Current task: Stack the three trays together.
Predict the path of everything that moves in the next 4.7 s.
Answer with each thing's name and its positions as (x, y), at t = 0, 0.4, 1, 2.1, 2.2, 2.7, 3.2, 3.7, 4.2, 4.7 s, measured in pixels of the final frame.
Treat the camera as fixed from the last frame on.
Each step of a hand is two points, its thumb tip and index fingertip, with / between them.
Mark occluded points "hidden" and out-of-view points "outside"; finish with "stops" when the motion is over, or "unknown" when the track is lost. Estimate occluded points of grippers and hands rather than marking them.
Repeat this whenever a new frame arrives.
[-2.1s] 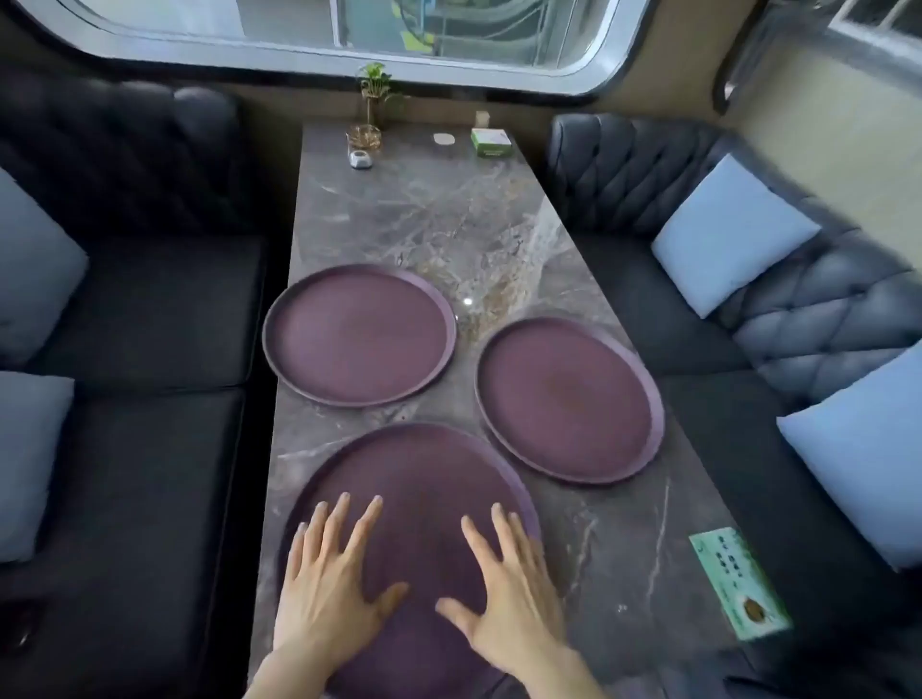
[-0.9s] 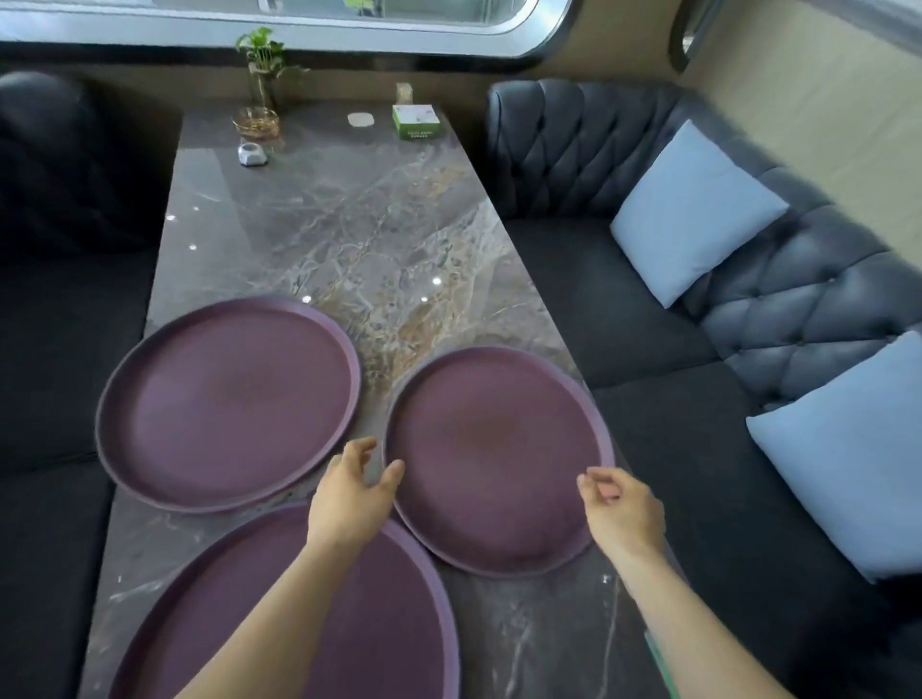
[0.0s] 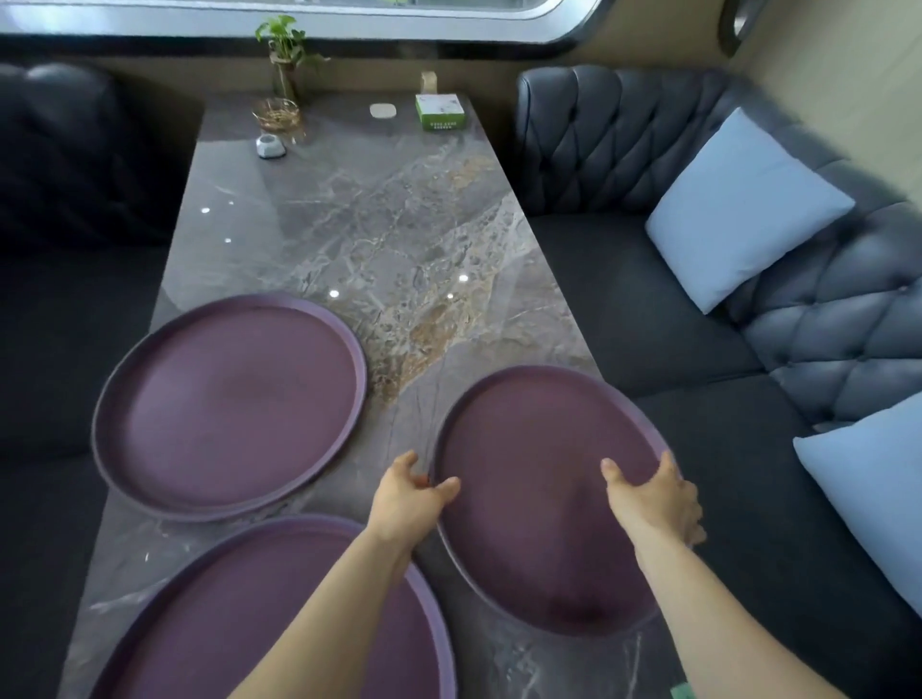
round purple tray: (555, 499) (558, 503) (383, 575) (313, 689) (326, 673) (356, 653) (353, 629) stops
round purple tray: (230, 405) (230, 405) (230, 405) (230, 405) (230, 405) (230, 405) (230, 405) (233, 405) (222, 408) (265, 607)
left hand: (458, 481)/(412, 456) (450, 489)/(450, 453) (187, 612)/(186, 571) outside outside outside (87, 502)/(75, 506) (121, 415)/(67, 427) (87, 403)/(43, 402) (102, 611)/(53, 573)
right hand: (606, 460)/(671, 456) (664, 501)/(707, 500) (521, 542)/(524, 538) (451, 687)/(450, 673) (458, 670)/(456, 660) (478, 642)/(480, 640) (400, 463)/(414, 455) (316, 363)/(371, 330) (312, 350)/(376, 328) (390, 558)/(447, 541)

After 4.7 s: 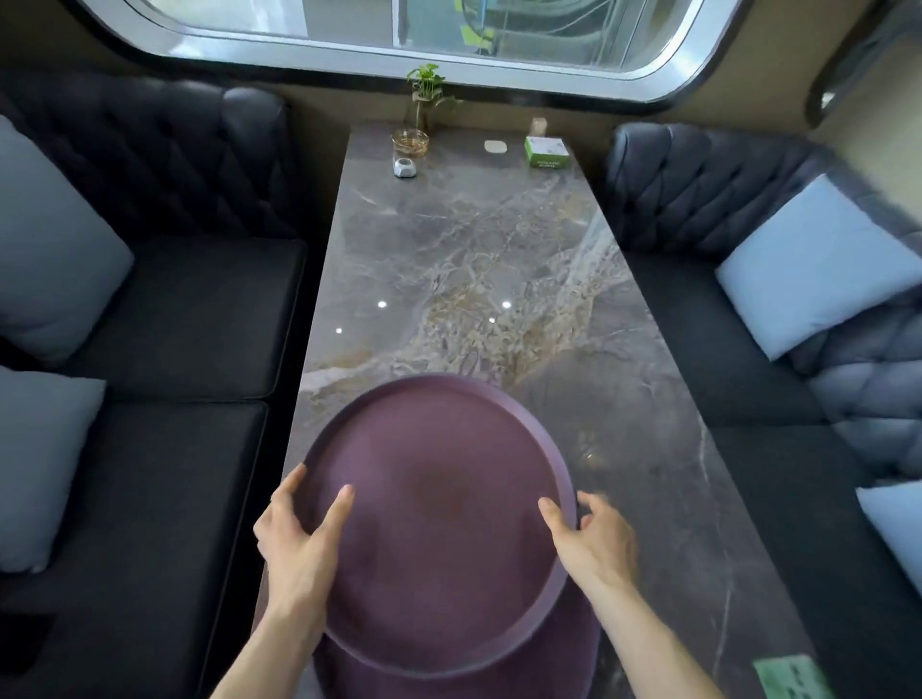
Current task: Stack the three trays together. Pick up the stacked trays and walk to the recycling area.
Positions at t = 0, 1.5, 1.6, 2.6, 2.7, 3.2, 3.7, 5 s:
round purple tray: (436, 523) (453, 609) (452, 609) (455, 609) (455, 604) (420, 374) (367, 71) hidden
left hand: (353, 490)/(309, 462) (326, 591)/(318, 563) (326, 590)/(318, 564) (338, 582)/(320, 582) (337, 575)/(314, 569) (224, 340)/(163, 265) outside unknown
right hand: (542, 499)/(576, 500) (600, 617)/(606, 581) (602, 618)/(606, 581) (581, 601)/(602, 602) (586, 594)/(599, 590) (617, 323)/(694, 284) outside unknown

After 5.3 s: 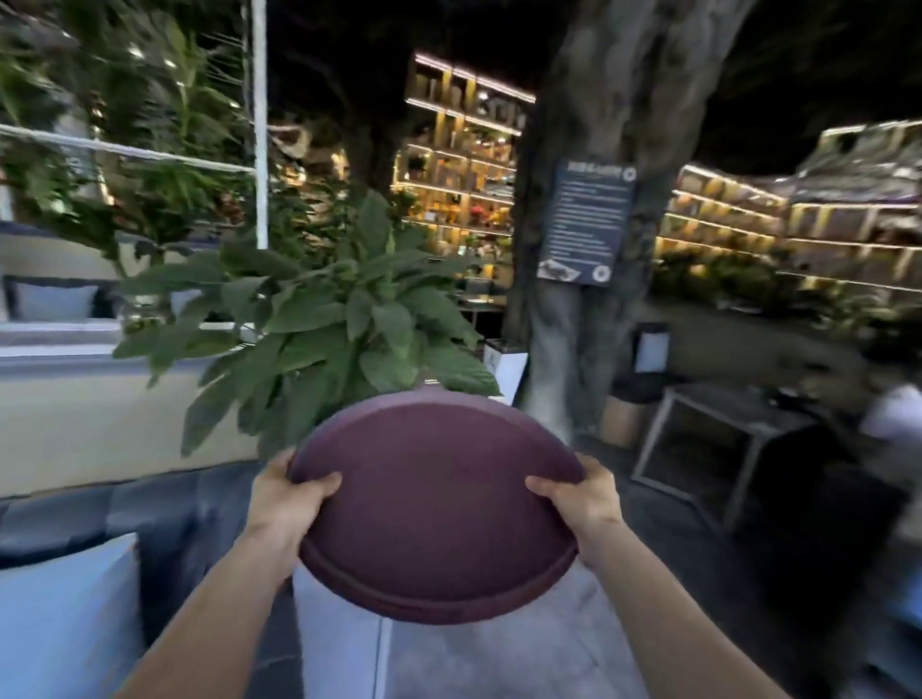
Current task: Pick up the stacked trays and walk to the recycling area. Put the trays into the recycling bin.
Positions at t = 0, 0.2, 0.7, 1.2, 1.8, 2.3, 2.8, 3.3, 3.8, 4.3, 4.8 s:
round purple tray: (436, 500) (541, 536) outside outside outside outside outside outside outside outside outside
left hand: (341, 478)/(324, 456) (451, 498)/(438, 465) (854, 680)/(805, 614) outside outside outside outside outside outside outside outside
right hand: (523, 481)/(549, 462) (639, 535)/(683, 519) outside unknown

